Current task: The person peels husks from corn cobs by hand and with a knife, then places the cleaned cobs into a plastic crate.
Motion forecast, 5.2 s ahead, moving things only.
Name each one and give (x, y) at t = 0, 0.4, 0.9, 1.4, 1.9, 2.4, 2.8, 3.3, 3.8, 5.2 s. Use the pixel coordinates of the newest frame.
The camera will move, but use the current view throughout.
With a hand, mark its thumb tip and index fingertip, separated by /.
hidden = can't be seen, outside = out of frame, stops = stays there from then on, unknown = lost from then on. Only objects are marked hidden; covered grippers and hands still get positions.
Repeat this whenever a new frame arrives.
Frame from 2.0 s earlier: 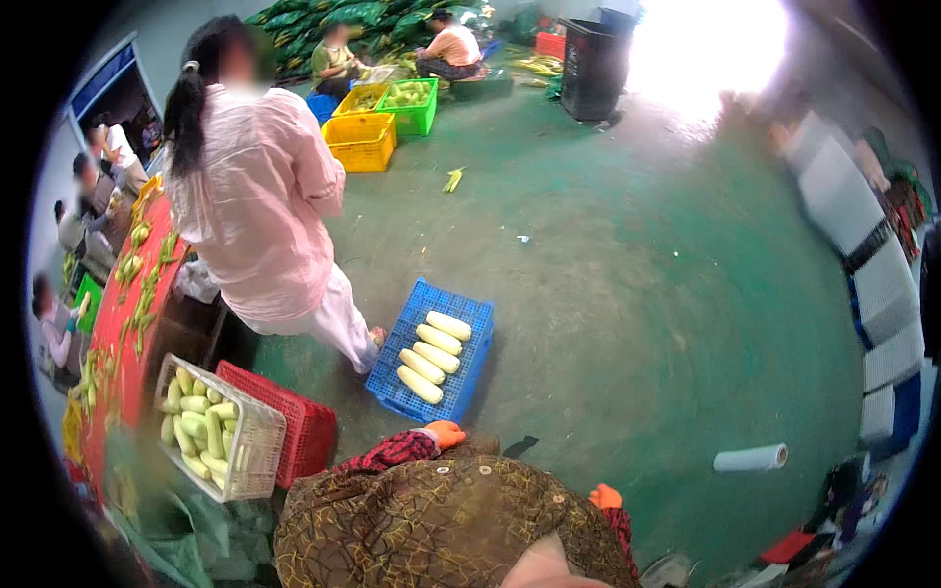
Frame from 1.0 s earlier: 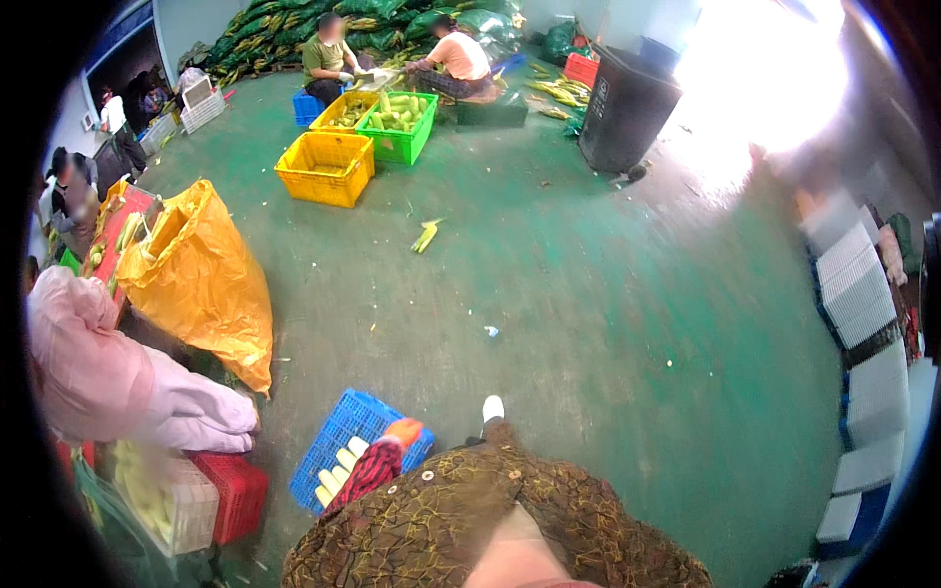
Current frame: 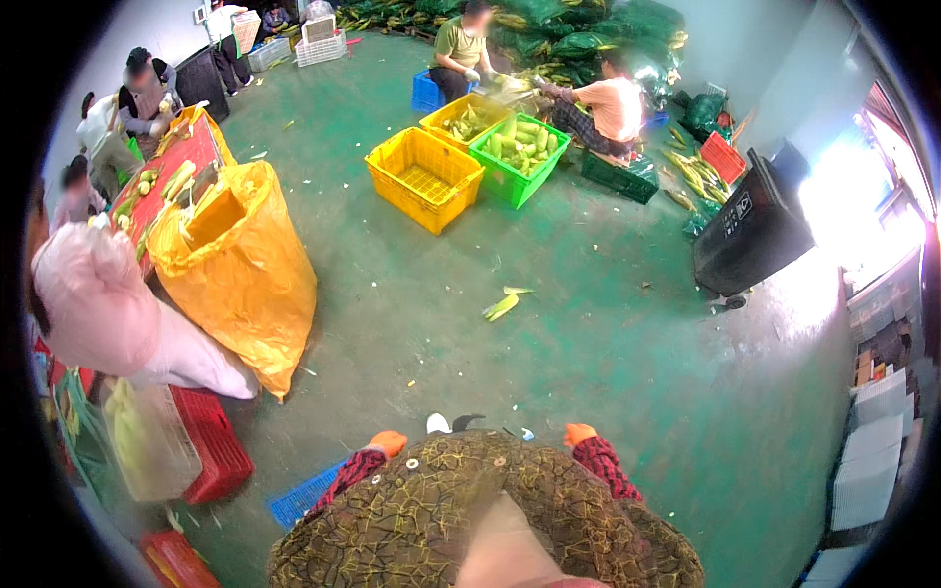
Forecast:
left hand: (402, 444)/(398, 445) (383, 314)/(392, 320) (343, 348)/(346, 354) (325, 278)/(325, 288) (315, 236)/(314, 243) (304, 197)/(304, 207) (300, 154)/(298, 164) (303, 144)/(300, 150) (308, 169)/(310, 171) (420, 145)/(416, 149)
right hand: (558, 429)/(557, 431) (512, 385)/(513, 391) (447, 243)/(449, 250) (419, 226)/(425, 234) (380, 184)/(386, 191) (372, 143)/(374, 148) (382, 159)/(388, 160) (367, 147)/(367, 156) (392, 146)/(391, 153) (441, 188)/(440, 196)

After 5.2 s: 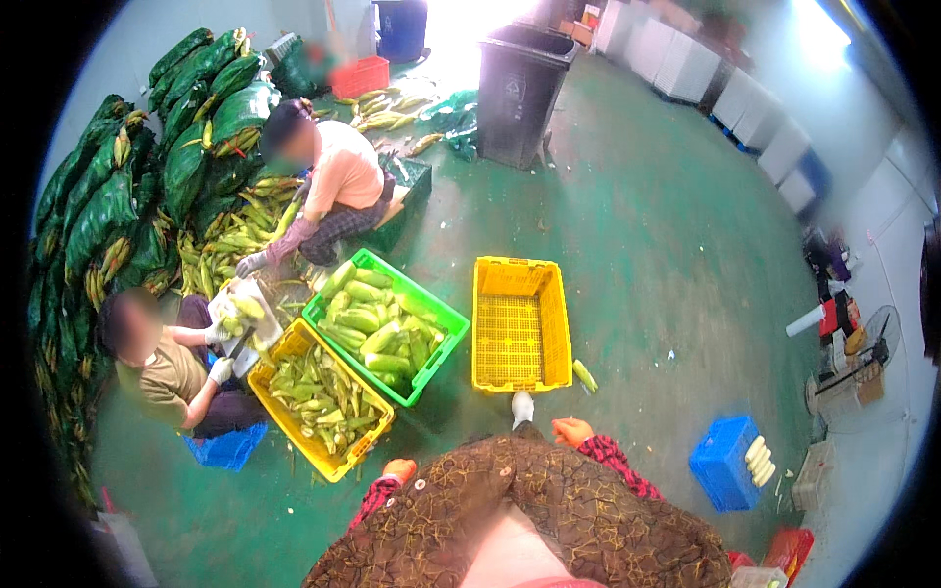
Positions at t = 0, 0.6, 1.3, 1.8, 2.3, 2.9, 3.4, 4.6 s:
empty yellow plastic crate: (519, 323) (519, 323) (518, 299) (491, 285) (459, 274) stops
green plastic corn crate: (385, 325) (385, 325) (388, 345) (394, 350) (395, 350) (400, 358) (448, 399) (497, 420)
left hand: (415, 463)/(412, 468) (457, 448)/(456, 452) (447, 387)/(426, 388) (449, 388)/(428, 386) (448, 385)/(429, 385) (448, 392)/(439, 397) (522, 430)/(511, 438) (531, 484)/(530, 493)
right hand: (555, 423)/(551, 424) (545, 343)/(546, 342) (502, 301)/(500, 309) (459, 295)/(463, 303) (450, 379)/(435, 365) (464, 399)/(451, 382) (539, 430)/(518, 420) (577, 420)/(578, 432)

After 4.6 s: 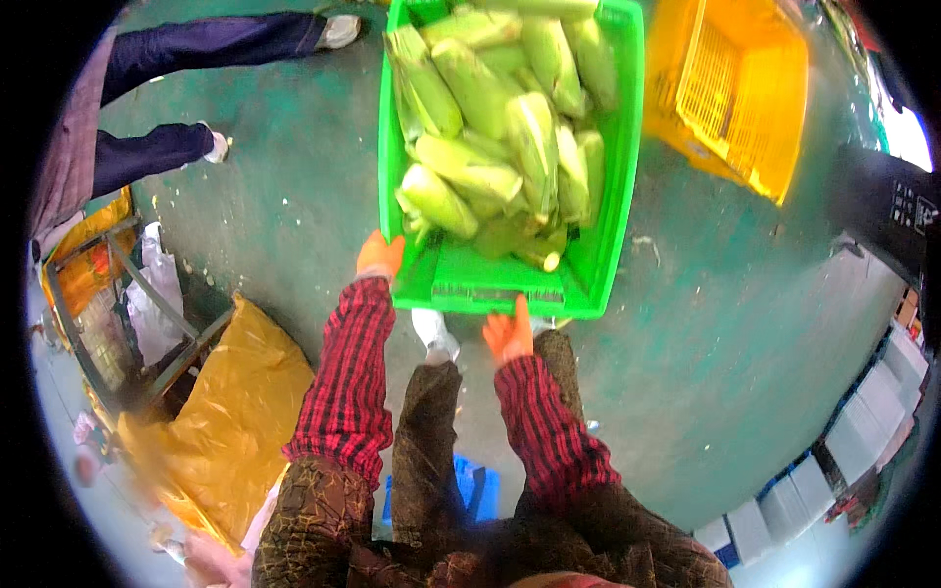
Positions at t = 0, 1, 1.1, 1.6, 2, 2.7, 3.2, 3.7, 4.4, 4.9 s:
green plastic corn crate: (509, 150) (509, 170) (507, 166) (514, 170) (480, 189) (426, 243) (444, 282) (361, 272) hidden hidden
left hand: (397, 237)/(383, 239) (449, 289)/(443, 293) (450, 287)/(444, 291) (427, 346)/(428, 343) (398, 476)/(402, 477) (445, 493)/(449, 489) (429, 392)/(410, 369) (397, 414)/(382, 393) (124, 526)/(117, 510) (127, 518)/(125, 509)
right hand: (522, 298)/(501, 299) (567, 297)/(565, 308) (567, 296)/(565, 307) (594, 287)/(584, 300) (595, 280)/(583, 290) (602, 316)/(592, 340) (591, 297)/(584, 314) (598, 315)/(582, 315) (139, 490)/(141, 488) unknown

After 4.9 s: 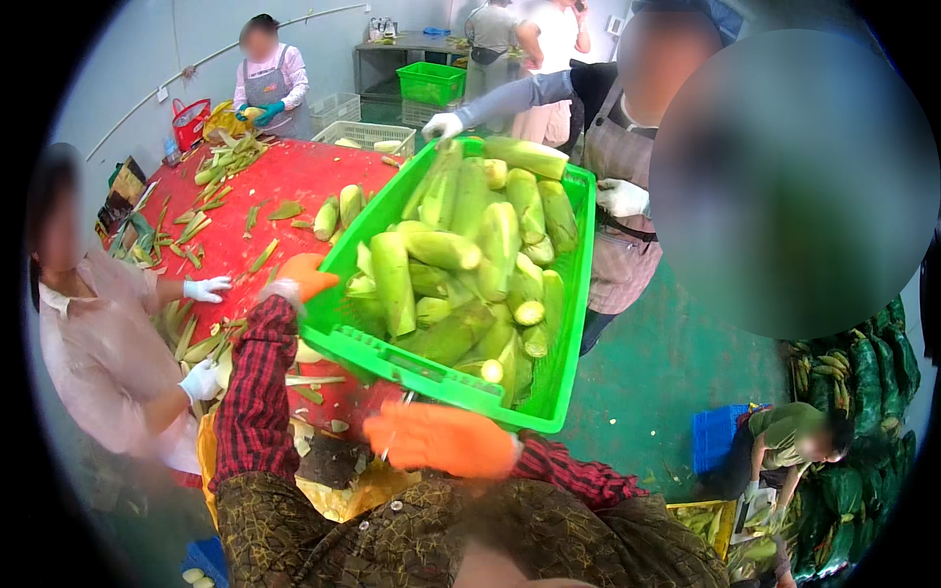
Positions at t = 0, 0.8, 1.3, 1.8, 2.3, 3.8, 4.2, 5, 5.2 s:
green plastic corn crate: (459, 279) (445, 257) (435, 246) (453, 232) (481, 221) (366, 218) (331, 216) (261, 204) (270, 208)
left hand: (331, 280)/(327, 271) (298, 262)/(277, 240) (297, 250)/(278, 225) (262, 295)/(248, 275) (467, 391)/(439, 365) (337, 318)/(309, 295) (334, 302)/(301, 273) (314, 409)/(287, 404) (340, 421)/(319, 417)
right hand: (424, 409)/(381, 414) (508, 315)/(492, 291) (503, 321)/(487, 299) (486, 330)/(477, 312) (484, 323)/(474, 307) (412, 239)/(406, 224) (344, 257)/(329, 239) (226, 178)/(223, 164) (267, 224)/(263, 214)

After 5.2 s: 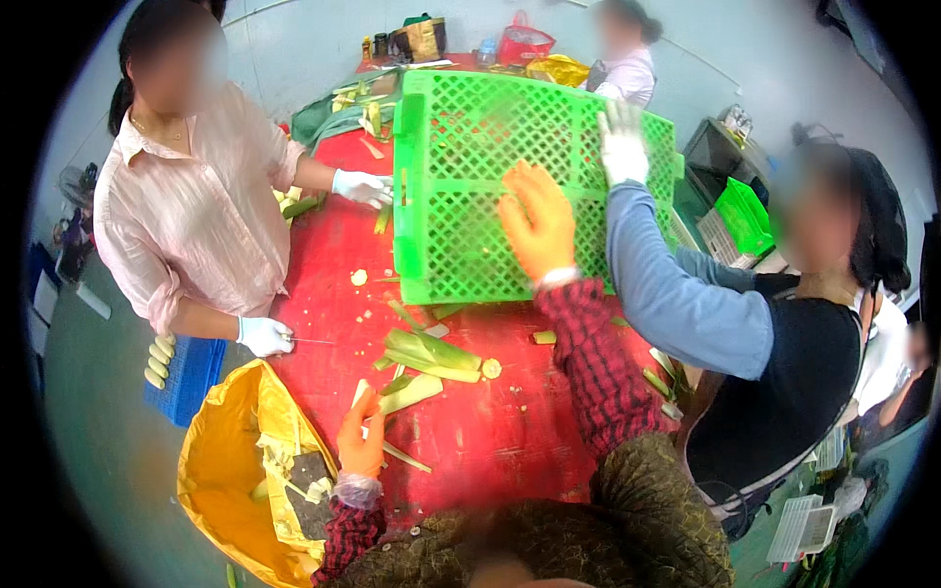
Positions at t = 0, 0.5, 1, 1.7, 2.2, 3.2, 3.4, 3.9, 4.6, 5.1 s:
green plastic corn crate: (526, 188) (547, 217) (605, 233) hidden hidden hidden hidden hidden hidden hidden
left hand: (378, 417)/(368, 392) (442, 438)/(440, 414) (468, 493)/(468, 469) outside outside outside outside (179, 565)/(180, 567) (136, 512)/(137, 517) (121, 474)/(122, 475)
right hand: (508, 201)/(513, 186) (516, 279)/(519, 251) (573, 347)/(580, 312) (574, 549)/(574, 543) outside (275, 551)/(286, 550) (266, 517)/(278, 520) (235, 500)/(244, 500) (167, 418)/(176, 420) (147, 404)/(155, 408)

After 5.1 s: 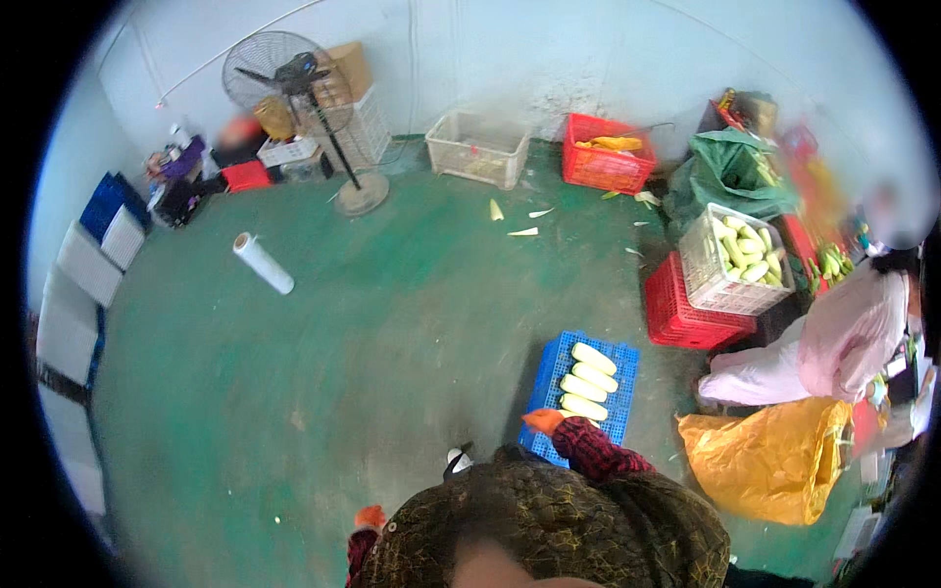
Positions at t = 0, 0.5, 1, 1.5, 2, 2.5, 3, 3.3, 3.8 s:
left hand: (381, 510)/(378, 511) (410, 366)/(413, 360) (400, 347)/(400, 347) (462, 205)/(458, 206) (550, 197)/(544, 200) (583, 190)/(579, 194) (657, 165)/(653, 171) (671, 155)/(669, 160) (718, 140)/(716, 140)
right hand: (525, 420)/(526, 421) (556, 386)/(559, 391) (545, 283)/(544, 287) (595, 301)/(592, 309) (633, 281)/(629, 290) (676, 228)/(669, 234) (708, 215)/(702, 225) (730, 210)/(725, 217) (772, 198)/(774, 202)

